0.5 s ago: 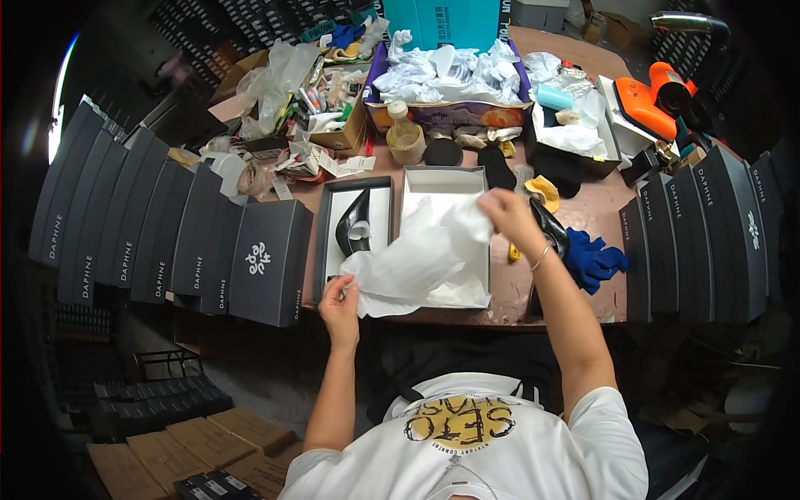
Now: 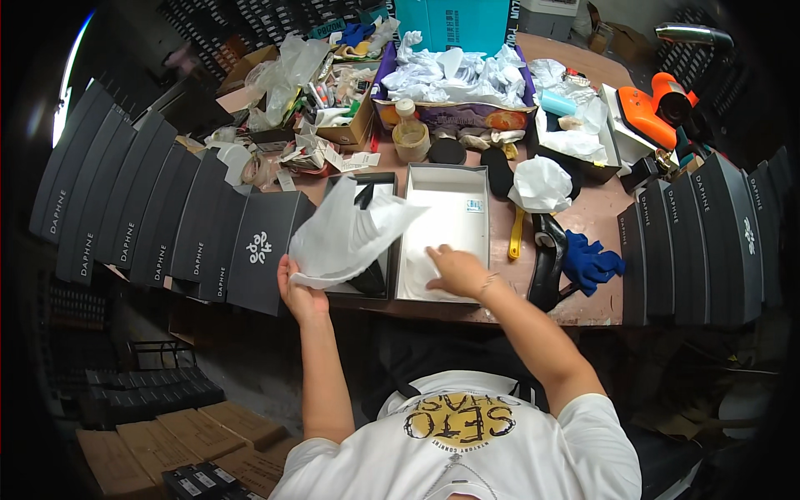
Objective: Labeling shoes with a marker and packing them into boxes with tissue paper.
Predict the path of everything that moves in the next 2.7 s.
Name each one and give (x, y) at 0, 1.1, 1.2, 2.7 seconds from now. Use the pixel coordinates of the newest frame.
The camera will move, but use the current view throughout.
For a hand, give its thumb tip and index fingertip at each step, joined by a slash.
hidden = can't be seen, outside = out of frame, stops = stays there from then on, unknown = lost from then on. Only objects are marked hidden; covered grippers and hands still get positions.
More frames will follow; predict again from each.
large white tissue sheet: (348, 235) (390, 282) (409, 252) (426, 213)
small white tissue sheet: (425, 267) (503, 316) (524, 294) (553, 247)
left hand: (290, 260)/(289, 254) (298, 298)/(305, 294) (315, 261)/(326, 256) (380, 250)/(379, 248)
right hand: (434, 281)/(435, 252) (491, 283)/(494, 278) (529, 254)/(535, 251) (543, 238)/(556, 220)

